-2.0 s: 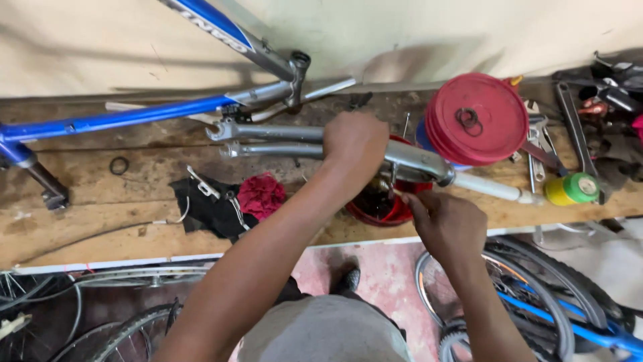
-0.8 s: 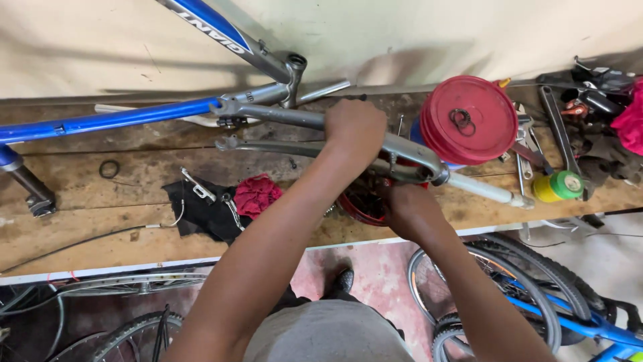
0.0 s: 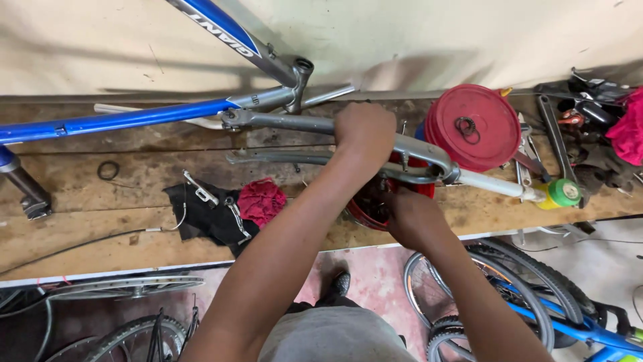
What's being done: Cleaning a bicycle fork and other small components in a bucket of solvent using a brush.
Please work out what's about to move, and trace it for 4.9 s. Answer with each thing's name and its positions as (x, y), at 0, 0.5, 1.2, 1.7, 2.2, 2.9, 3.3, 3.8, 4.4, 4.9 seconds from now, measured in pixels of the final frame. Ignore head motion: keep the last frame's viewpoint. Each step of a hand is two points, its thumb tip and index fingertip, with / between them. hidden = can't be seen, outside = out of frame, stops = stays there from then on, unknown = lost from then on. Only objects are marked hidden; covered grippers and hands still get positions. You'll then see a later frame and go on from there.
right hand: (388, 222)/(386, 206) (434, 225)/(419, 204) (435, 233)/(423, 215) (425, 223)/(413, 210) (433, 223)/(420, 206) (427, 236)/(416, 222) (386, 213)/(389, 210) (371, 210)/(378, 212) (436, 232)/(428, 207) (422, 229)/(417, 202)

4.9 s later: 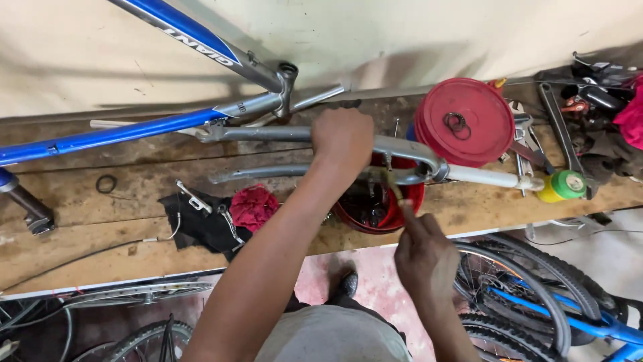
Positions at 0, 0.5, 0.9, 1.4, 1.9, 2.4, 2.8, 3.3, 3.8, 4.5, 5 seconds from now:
small yellow-handled brush: (399, 197) (386, 197) (389, 197) (393, 197) (394, 196) (397, 200) (396, 192) (397, 190) (403, 191) stops
right hand: (409, 228)/(403, 201) (393, 232)/(389, 205) (399, 232)/(392, 207) (401, 230)/(395, 206) (406, 226)/(400, 204) (412, 226)/(401, 211) (425, 214)/(407, 197) (414, 213)/(399, 190) (431, 207)/(412, 194) (422, 210)/(406, 191) (426, 211)/(408, 192)

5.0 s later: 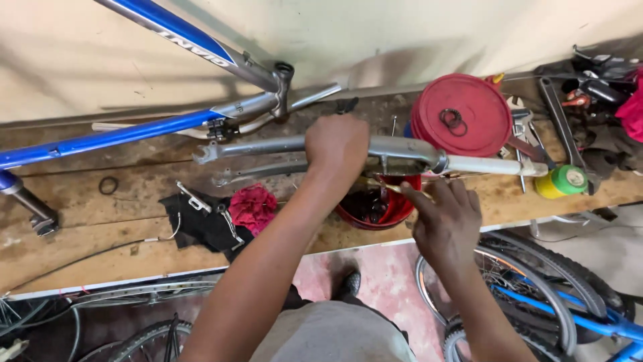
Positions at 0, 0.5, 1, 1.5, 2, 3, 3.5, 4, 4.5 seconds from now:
silver bicycle fork: (376, 146) (375, 145) (376, 144) (375, 141) (375, 141) (376, 138) (379, 140) (379, 136) (378, 132)
small yellow-handled brush: (398, 189) (402, 191) (396, 202) (399, 193) (398, 178) (401, 183) (399, 189) (398, 194) (396, 198)
right hand: (420, 208)/(402, 188) (431, 210)/(414, 199) (403, 215)/(397, 203) (401, 192)/(391, 199) (403, 168)/(392, 180) (405, 175)/(396, 189) (376, 195)/(380, 195) (376, 192)/(380, 190) (408, 209)/(408, 202)

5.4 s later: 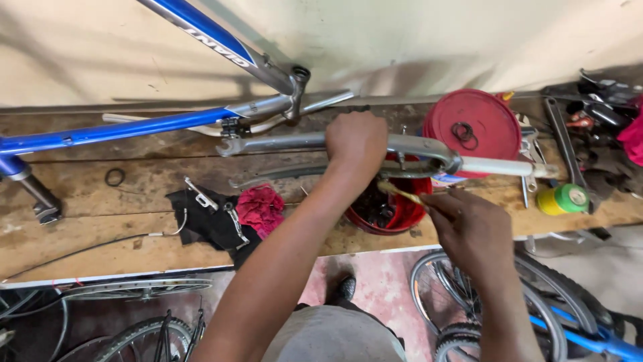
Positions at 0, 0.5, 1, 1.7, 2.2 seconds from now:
small yellow-handled brush: (414, 199) (427, 205) hidden hidden (461, 189)
right hand: (427, 209)/(421, 200) (441, 216)/(437, 207) (395, 211)/(400, 210) (401, 222)/(402, 210) (473, 196)/(473, 186)

